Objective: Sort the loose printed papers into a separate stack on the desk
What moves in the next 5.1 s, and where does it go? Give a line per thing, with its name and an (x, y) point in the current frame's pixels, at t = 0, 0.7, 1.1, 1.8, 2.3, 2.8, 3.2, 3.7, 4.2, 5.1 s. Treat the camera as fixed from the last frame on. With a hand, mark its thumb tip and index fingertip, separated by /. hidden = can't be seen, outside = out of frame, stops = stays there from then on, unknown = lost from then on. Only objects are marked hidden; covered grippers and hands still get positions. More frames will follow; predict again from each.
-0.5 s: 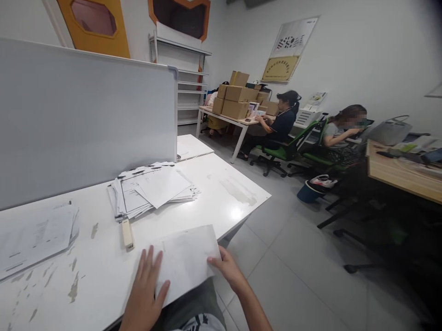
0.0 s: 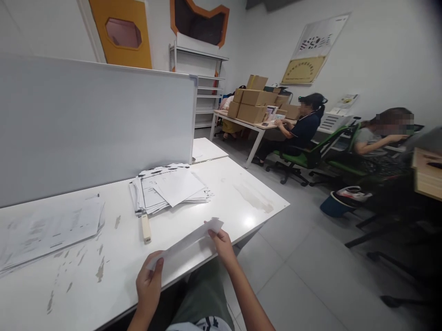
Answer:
plain white paper sheets: (185, 246) (191, 244) (171, 238) (163, 260) (164, 289) (167, 253) (172, 251) (174, 250) (178, 252) (55, 231)
left hand: (161, 259)/(160, 254) (158, 256)/(163, 249) (160, 272)/(154, 256) (135, 279)/(129, 274) (126, 322)/(128, 317) (124, 268)/(129, 259) (146, 253)/(152, 235) (149, 251)/(154, 234) (148, 252)/(148, 232) (20, 237)/(4, 223)
right hand: (209, 229)/(204, 227) (221, 230)/(216, 228) (199, 234)/(197, 220) (198, 244)/(193, 244) (194, 268)/(192, 271) (194, 241)/(194, 243) (195, 241)/(192, 240) (194, 240)/(189, 236) (198, 237)/(193, 229) (200, 229)/(193, 227)

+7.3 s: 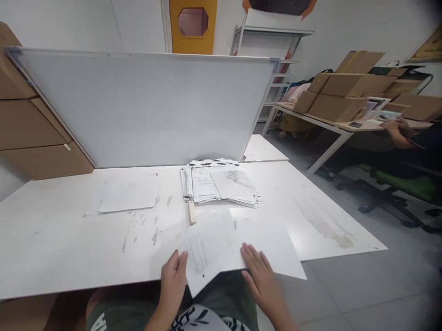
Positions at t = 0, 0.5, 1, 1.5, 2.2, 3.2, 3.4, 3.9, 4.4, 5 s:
printed form sheets: (207, 250) (194, 252) (188, 249) (202, 245) (213, 247) (222, 240) (221, 240) (243, 255) (143, 198) (124, 191)
blank white sheet: (273, 249) (304, 246) (304, 246) (304, 246) (304, 246) (304, 246) (304, 246) (304, 246) (304, 246) (258, 215)
left hand: (186, 252)/(189, 256) (167, 263)/(170, 256) (155, 258)/(159, 255) (175, 258)/(177, 254) (188, 261)/(189, 243) (198, 240)/(199, 220) (197, 240)/(200, 221) (200, 253)/(194, 227) (131, 200)/(126, 190) (127, 212)/(126, 200)
right hand: (242, 270)/(240, 248) (226, 238)/(227, 227) (218, 241)/(220, 231) (229, 243)/(226, 237) (239, 249)/(237, 250) (245, 239)/(242, 240) (245, 238)/(242, 239) (269, 251)/(266, 247) (256, 235)/(267, 228) (257, 221)/(257, 215)

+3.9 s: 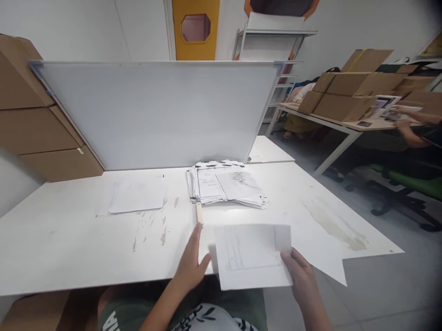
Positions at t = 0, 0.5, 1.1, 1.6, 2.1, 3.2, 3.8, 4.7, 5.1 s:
printed form sheets: (253, 255) (154, 197) (136, 192) stops
blank white sheet: (318, 246) (318, 246) (266, 215) (237, 183) (236, 183) hidden hidden hidden hidden
paper sheets with a sketch: (240, 186) (240, 186) (240, 186) (234, 187) (229, 187) (213, 247) (210, 242) (207, 248) (215, 243)
left hand: (210, 252)/(202, 226) (140, 200)/(135, 191) (137, 211)/(135, 201) (140, 205)/(139, 195) (139, 205)/(138, 199) (203, 255)/(208, 237) (190, 234)/(193, 230) (194, 241)/(193, 230) (194, 256)/(193, 237)
right hand: (278, 251)/(275, 247) (265, 235)/(275, 229) (265, 221)/(265, 215) (223, 194)/(233, 188) (231, 196)/(234, 190) (220, 269)/(223, 251) (249, 276)/(242, 261) (228, 263)/(216, 246) (239, 244)/(237, 231)

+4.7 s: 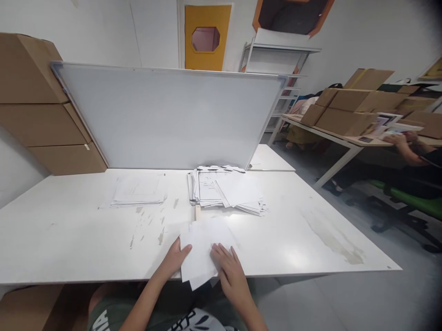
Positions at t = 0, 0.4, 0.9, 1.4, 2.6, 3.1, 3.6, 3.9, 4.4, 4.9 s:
cream stapler: (198, 213) (198, 213) (198, 213) (198, 213) (194, 215) (193, 220) (192, 224) (193, 222) (197, 217) (196, 215)
paper sheets with a sketch: (204, 250) (213, 246) (206, 247) (210, 249) (243, 250) (164, 207) (141, 197) (140, 190) stops
left hand: (191, 242)/(191, 232) (191, 257)/(191, 239) (179, 257)/(175, 242) (179, 261)/(178, 242) (189, 246)/(200, 225) (202, 251)/(206, 230) (208, 251)/(206, 229) (206, 251)/(206, 229) (204, 246)/(206, 227) (199, 245)/(207, 229)
right hand: (223, 267)/(212, 249) (236, 249)/(234, 236) (230, 250)/(226, 247) (236, 249)/(234, 245) (273, 251)/(274, 248) (173, 206)/(174, 206) (155, 200)/(160, 192) (169, 235)/(167, 233) unknown

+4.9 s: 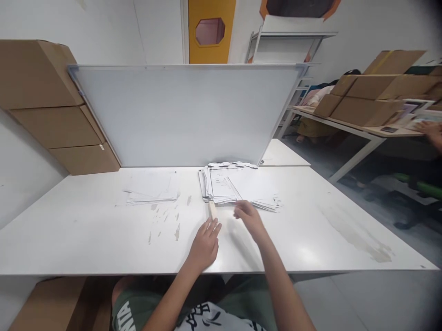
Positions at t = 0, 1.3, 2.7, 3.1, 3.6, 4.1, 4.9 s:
paper sheets with tables and a border: hidden (242, 186) (232, 236) (208, 239) (212, 227) (211, 238) (211, 236)
left hand: (215, 239)/(223, 224) (215, 230)/(221, 220) (208, 242)/(210, 240) (177, 232)/(173, 225) (193, 238)/(194, 231) (195, 244)/(200, 236) (193, 243)/(197, 238)
right hand: (236, 209)/(234, 205) (248, 194)/(246, 189) (274, 238)/(270, 228) (268, 282)/(248, 263) (310, 236)/(301, 234) (243, 230)/(223, 214) (245, 225)/(251, 212)

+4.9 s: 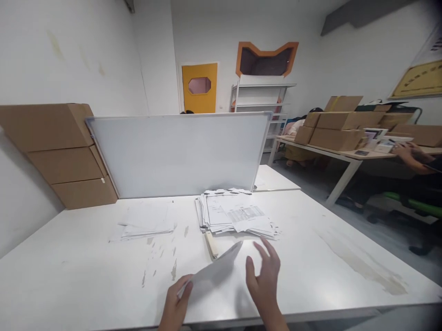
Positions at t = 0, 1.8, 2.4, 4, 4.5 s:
cream stapler: (211, 245) (211, 245) (211, 245) (214, 255) (213, 236)
paper sheets with tables and a border: (211, 271) (249, 292) (250, 272) (151, 230) (152, 213)
left hand: (192, 280)/(196, 275) (207, 288)/(199, 276) (211, 270)/(215, 264) (224, 273)/(214, 246) (191, 241)/(193, 234)
right hand: (244, 256)/(247, 240) (282, 290)/(280, 295) (276, 270)/(276, 274) (168, 225)/(172, 216) (239, 227)/(242, 218)

